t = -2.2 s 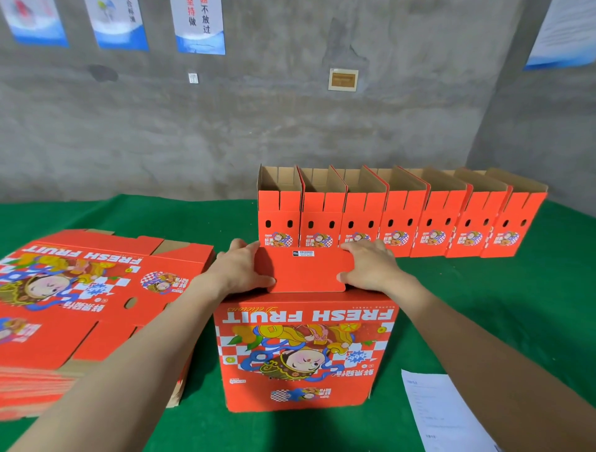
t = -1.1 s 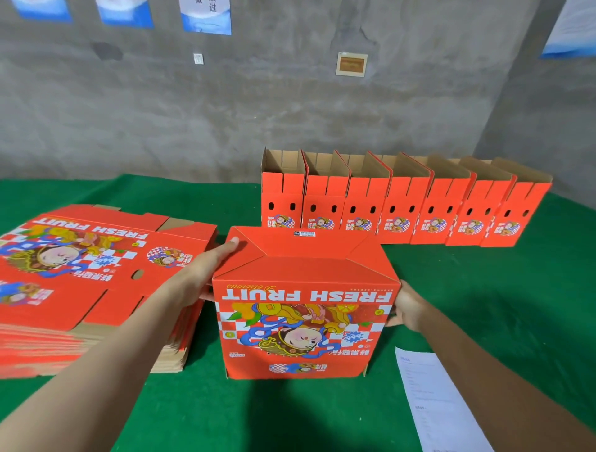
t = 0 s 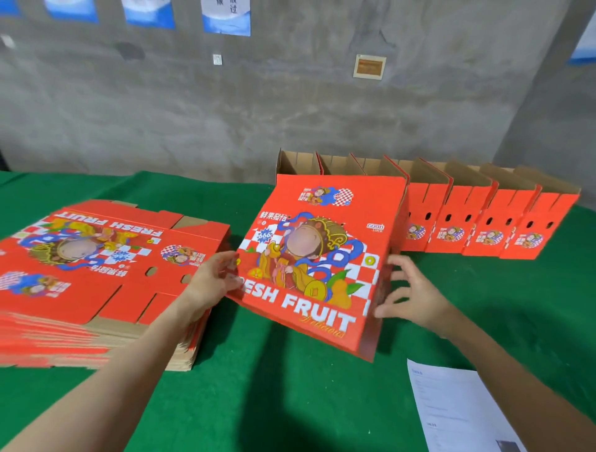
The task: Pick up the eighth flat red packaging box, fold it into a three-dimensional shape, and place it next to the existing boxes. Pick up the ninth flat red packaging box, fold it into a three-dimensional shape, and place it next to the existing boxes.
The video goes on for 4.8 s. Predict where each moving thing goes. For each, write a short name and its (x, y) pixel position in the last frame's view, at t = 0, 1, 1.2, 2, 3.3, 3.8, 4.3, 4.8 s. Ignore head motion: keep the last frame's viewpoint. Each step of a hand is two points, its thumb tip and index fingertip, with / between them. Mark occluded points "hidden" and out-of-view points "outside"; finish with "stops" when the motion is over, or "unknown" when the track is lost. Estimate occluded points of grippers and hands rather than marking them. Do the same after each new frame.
red Fresh Fruit packaging box: (317, 256) (222, 200) (212, 188) (225, 172) (291, 188) (318, 169) stops
red Fresh Fruit packaging box: (98, 258) (98, 258) (98, 258) (98, 258) (98, 258) (98, 258) (99, 271) (194, 267)
left hand: (238, 283)/(236, 257) (207, 266)/(189, 247) (210, 251)/(199, 230) (222, 244)/(204, 231) (222, 244)/(209, 229) (206, 241)/(206, 224) (170, 273)/(168, 258) (193, 282)/(193, 257)
right hand: (372, 314)/(379, 261) (265, 274)/(259, 251) (256, 260)/(251, 236) (252, 228)/(245, 207) (316, 232)/(301, 210) (242, 248)/(249, 238) (214, 267)/(208, 272) (291, 257)/(288, 271)

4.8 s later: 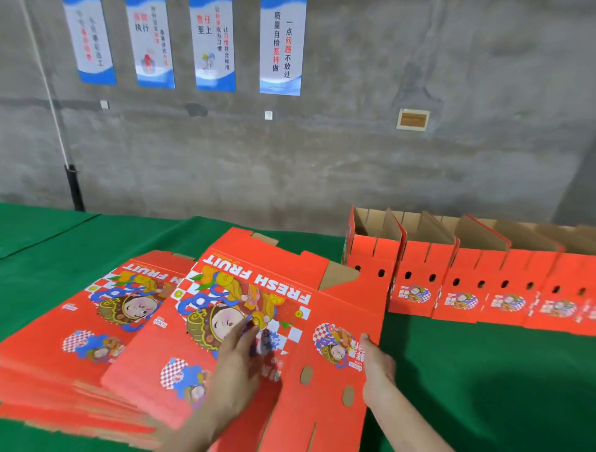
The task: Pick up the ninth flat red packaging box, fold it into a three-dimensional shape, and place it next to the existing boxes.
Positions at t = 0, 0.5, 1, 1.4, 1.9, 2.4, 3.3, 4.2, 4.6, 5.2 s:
red Fresh Fruit packaging box: (256, 340) (371, 356) (364, 394) (374, 408) (379, 422) (386, 425) (388, 413) (380, 408) (385, 413) (377, 405)
left hand: (255, 360)/(256, 328) (284, 280)/(285, 264) (278, 357)/(279, 333) (279, 351)/(279, 326) (275, 296)/(320, 330) (318, 355)/(316, 358) (308, 320)/(280, 304) (328, 336)/(293, 290) (326, 345)/(340, 282) (336, 340)/(339, 281)
right hand: (360, 335)/(357, 353) (518, 353)/(505, 356) (443, 348)/(453, 316) (437, 351)/(435, 343) (459, 364)/(454, 356) (511, 388)/(509, 408) (484, 364)/(497, 365) (456, 354)/(466, 367) (477, 363)/(428, 303) (456, 362)/(422, 309)

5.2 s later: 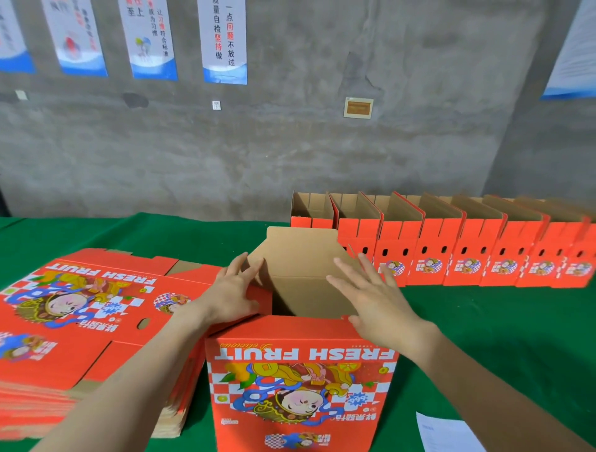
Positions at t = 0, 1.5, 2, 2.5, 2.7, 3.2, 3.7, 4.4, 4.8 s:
red Fresh Fruit packaging box: (300, 359) (304, 374) (304, 377) (301, 355) (305, 341) (322, 301) (280, 317) (261, 300) (241, 270)
left hand: (256, 306)/(260, 255) (275, 318)/(258, 269) (245, 296)/(227, 288) (219, 263)/(216, 277) (202, 266)/(206, 286) (233, 331)/(237, 310) (286, 329)/(250, 283) (249, 286)/(254, 266) (198, 305)/(188, 289)
right hand: (353, 310)/(326, 269) (340, 306)/(348, 278) (385, 307)/(375, 319) (381, 329)/(368, 327) (384, 332)/(375, 310) (353, 357)/(361, 331) (310, 401)/(296, 369) (293, 382)/(272, 343) (272, 346)/(254, 308)

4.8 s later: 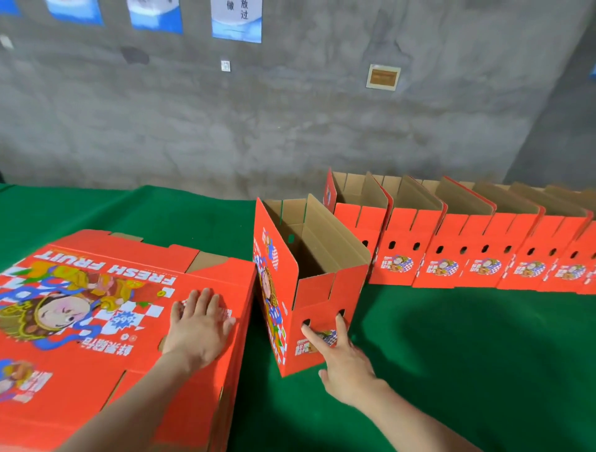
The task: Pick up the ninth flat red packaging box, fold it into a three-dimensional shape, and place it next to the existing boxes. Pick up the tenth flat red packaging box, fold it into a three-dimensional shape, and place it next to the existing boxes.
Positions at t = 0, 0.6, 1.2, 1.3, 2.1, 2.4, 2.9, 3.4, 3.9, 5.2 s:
red Fresh Fruit packaging box: (309, 284) (283, 225) (301, 223) (343, 218) stops
red Fresh Fruit packaging box: (98, 326) (98, 326) (98, 326) (98, 326) (180, 368) (296, 363) (392, 404) (426, 450) outside outside
left hand: (232, 313)/(216, 289) (233, 315)/(217, 287) (235, 314)/(216, 288) (234, 314)/(216, 289) (263, 376)/(258, 338) (238, 312)/(208, 272) (254, 323)/(250, 304) (263, 349)/(266, 320) (298, 354)/(296, 343) (279, 373)/(328, 364)
right hand: (323, 367)/(302, 321) (298, 276)/(279, 241) (308, 273)/(296, 242) (285, 280)/(284, 253) (311, 336)/(310, 363) (426, 328)/(413, 335) (572, 365)/(580, 355) (476, 377)/(487, 355) (516, 377)/(512, 373) outside

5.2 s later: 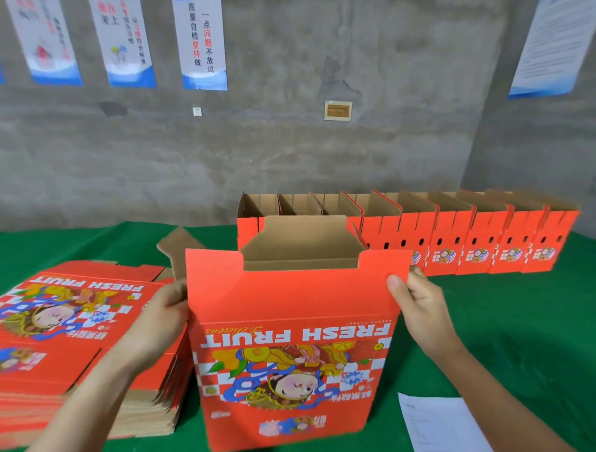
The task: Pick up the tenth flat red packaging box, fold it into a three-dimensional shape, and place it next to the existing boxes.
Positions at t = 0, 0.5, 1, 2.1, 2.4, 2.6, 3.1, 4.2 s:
red Fresh Fruit packaging box: (293, 340) (298, 353) (296, 358) (299, 351) (299, 355) (296, 361) (300, 361) (293, 329)
left hand: (190, 311)/(215, 300) (222, 298)/(208, 280) (229, 318)/(233, 268) (255, 303)/(267, 258) (253, 302)/(256, 243) (244, 293)/(260, 283) (273, 313)/(265, 270) (225, 280)/(222, 280)
right hand: (390, 277)/(372, 275) (371, 284)/(396, 320) (358, 309)/(366, 265) (350, 307)/(338, 278) (357, 300)/(352, 302) (357, 289)/(353, 281) (333, 308)/(343, 277) (373, 315)/(363, 335)

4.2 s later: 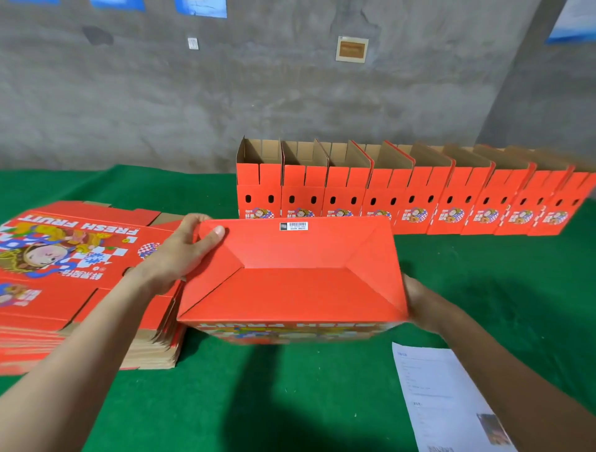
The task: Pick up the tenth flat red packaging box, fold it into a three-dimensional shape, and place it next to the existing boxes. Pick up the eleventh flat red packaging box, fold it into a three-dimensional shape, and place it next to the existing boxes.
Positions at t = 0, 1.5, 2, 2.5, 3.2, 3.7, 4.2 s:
red Fresh Fruit packaging box: (293, 278) (391, 258) (466, 227) (466, 228) (457, 228) stops
red Fresh Fruit packaging box: (73, 264) (73, 264) hidden hidden (104, 251) (108, 294) (123, 302)
left hand: (222, 224)/(219, 225) (412, 228)/(412, 207) (457, 228)/(466, 209) (441, 229)/(461, 196) (140, 252)/(120, 239) (164, 294)/(145, 265) (155, 290)/(139, 270)
right hand: (378, 268)/(365, 288) (377, 282)/(397, 279) (456, 267)/(468, 264) (455, 256)/(472, 244) (349, 288)/(345, 288) (252, 295)/(252, 290) (273, 273)/(269, 285)

